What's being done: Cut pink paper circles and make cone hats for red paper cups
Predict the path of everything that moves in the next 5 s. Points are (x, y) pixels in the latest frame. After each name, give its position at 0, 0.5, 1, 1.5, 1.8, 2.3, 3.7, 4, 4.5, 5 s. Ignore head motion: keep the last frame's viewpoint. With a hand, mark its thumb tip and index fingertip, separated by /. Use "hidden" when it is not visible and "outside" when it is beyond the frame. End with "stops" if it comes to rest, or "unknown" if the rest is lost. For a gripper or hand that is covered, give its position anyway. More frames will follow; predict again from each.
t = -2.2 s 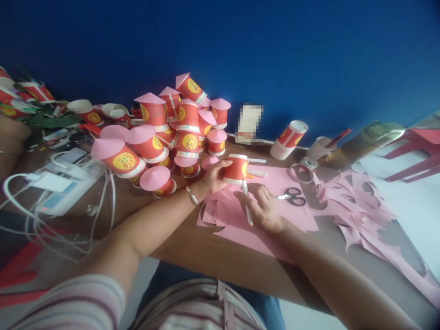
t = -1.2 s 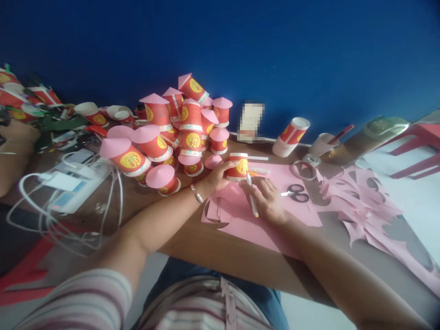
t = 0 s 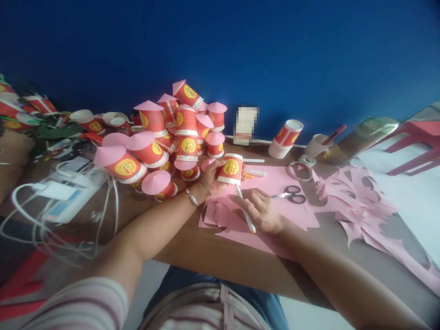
red paper cup with yellow emblem: (231, 170) (230, 168) (230, 168) (230, 168) (232, 170) (237, 177) (242, 197) stops
white marker with orange end: (245, 210) (256, 193) (251, 185) (253, 182) (255, 180) (261, 179) (268, 180) (268, 180) (267, 180) (264, 175)
orange marker cap: (249, 176) (249, 176) hidden hidden hidden hidden (237, 170) (239, 175) stops
left hand: (227, 160)/(239, 160) (226, 161)/(238, 160) (225, 160)/(236, 159) (227, 162)/(237, 159) (227, 164)/(237, 162) (237, 174)/(246, 167) (242, 172)/(247, 168) (245, 176)/(245, 177) stops
right hand: (236, 208)/(231, 196) (250, 190)/(241, 184) (251, 183)/(242, 175) (251, 180)/(245, 175) (255, 179)/(247, 175) (251, 181)/(250, 175) (255, 175)/(256, 176) (252, 177)/(253, 178) (251, 177)/(252, 179) (254, 174)/(256, 167)

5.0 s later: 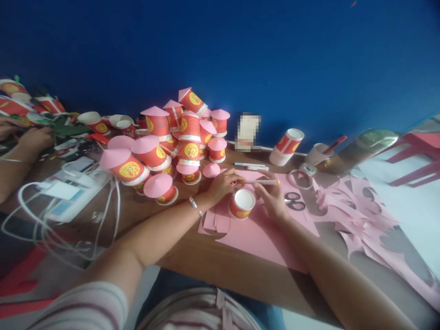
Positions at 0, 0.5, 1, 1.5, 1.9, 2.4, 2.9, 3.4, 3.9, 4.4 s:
red paper cup with yellow emblem: (243, 204) (243, 204) (243, 204) (243, 204) (245, 180) (240, 186) (239, 192) stops
white marker with orange end: (265, 182) (258, 179) (253, 174) stops
white marker with green end: (250, 165) (250, 165) (250, 165) (250, 165) (250, 165) (250, 165) (250, 165) (247, 161) (244, 158) (249, 172)
orange marker cap: (242, 181) (239, 172) (239, 170) (241, 169) hidden hidden hidden hidden hidden hidden
left hand: (245, 184)/(245, 186) (239, 177)/(241, 168) (238, 171)/(239, 182) (241, 171)/(239, 175) (235, 168)/(243, 166) (244, 183)/(248, 169) (241, 176)/(250, 175) (239, 168)/(236, 176) (239, 169)/(234, 166) (236, 166)/(233, 172)
right hand: (254, 181)/(257, 174) (259, 177)/(259, 181) (259, 181)/(253, 181) (242, 222)/(241, 190) (238, 190)/(242, 178) (256, 167)/(254, 167) (253, 161)/(253, 159) (257, 161)/(256, 160) (253, 166)/(252, 164) (257, 176)/(253, 177)

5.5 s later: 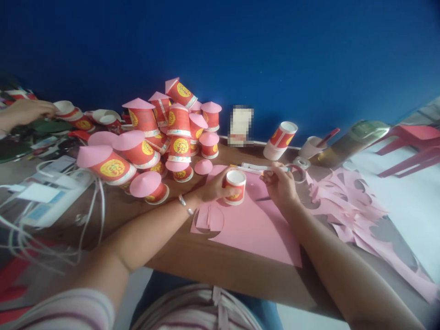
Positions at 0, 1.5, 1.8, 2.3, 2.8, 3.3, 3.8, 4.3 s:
red paper cup with yellow emblem: (234, 187) (225, 176) (225, 174) (225, 175) (224, 174) (226, 176) stops
white marker with green end: (269, 169) (246, 211) (245, 211) (244, 216) (244, 217) (242, 212) (240, 214) (238, 214)
left hand: (241, 192)/(242, 175) (229, 166)/(231, 168) (225, 163)/(232, 164) (226, 162)/(236, 165) (226, 162)/(234, 165) (232, 168)/(232, 168) (232, 167)/(233, 168) (229, 165)/(233, 161)
right hand: (272, 160)/(276, 168) (236, 202)/(237, 205) (236, 203)/(236, 204) (230, 211)/(228, 210) (231, 210)/(228, 209) (234, 204)/(235, 204) (233, 206)/(231, 205) (234, 203)/(234, 202)

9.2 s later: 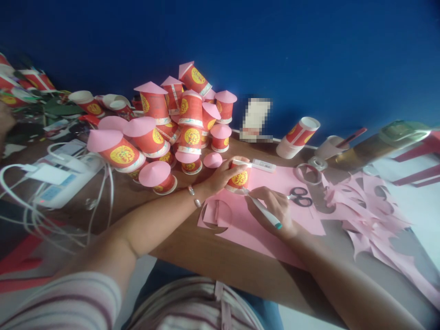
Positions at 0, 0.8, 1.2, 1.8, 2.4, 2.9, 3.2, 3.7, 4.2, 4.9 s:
left hand: (248, 165)/(248, 163) (249, 165)/(248, 164) (246, 163)/(247, 162) (240, 159)/(244, 157) (245, 163)/(247, 160) stops

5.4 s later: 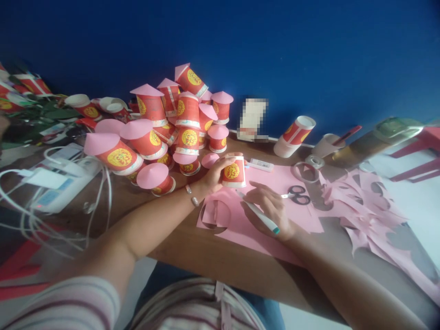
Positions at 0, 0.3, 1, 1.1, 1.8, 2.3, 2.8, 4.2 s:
left hand: (235, 158)/(241, 155) (235, 159)/(242, 155) (241, 162)/(241, 158) stops

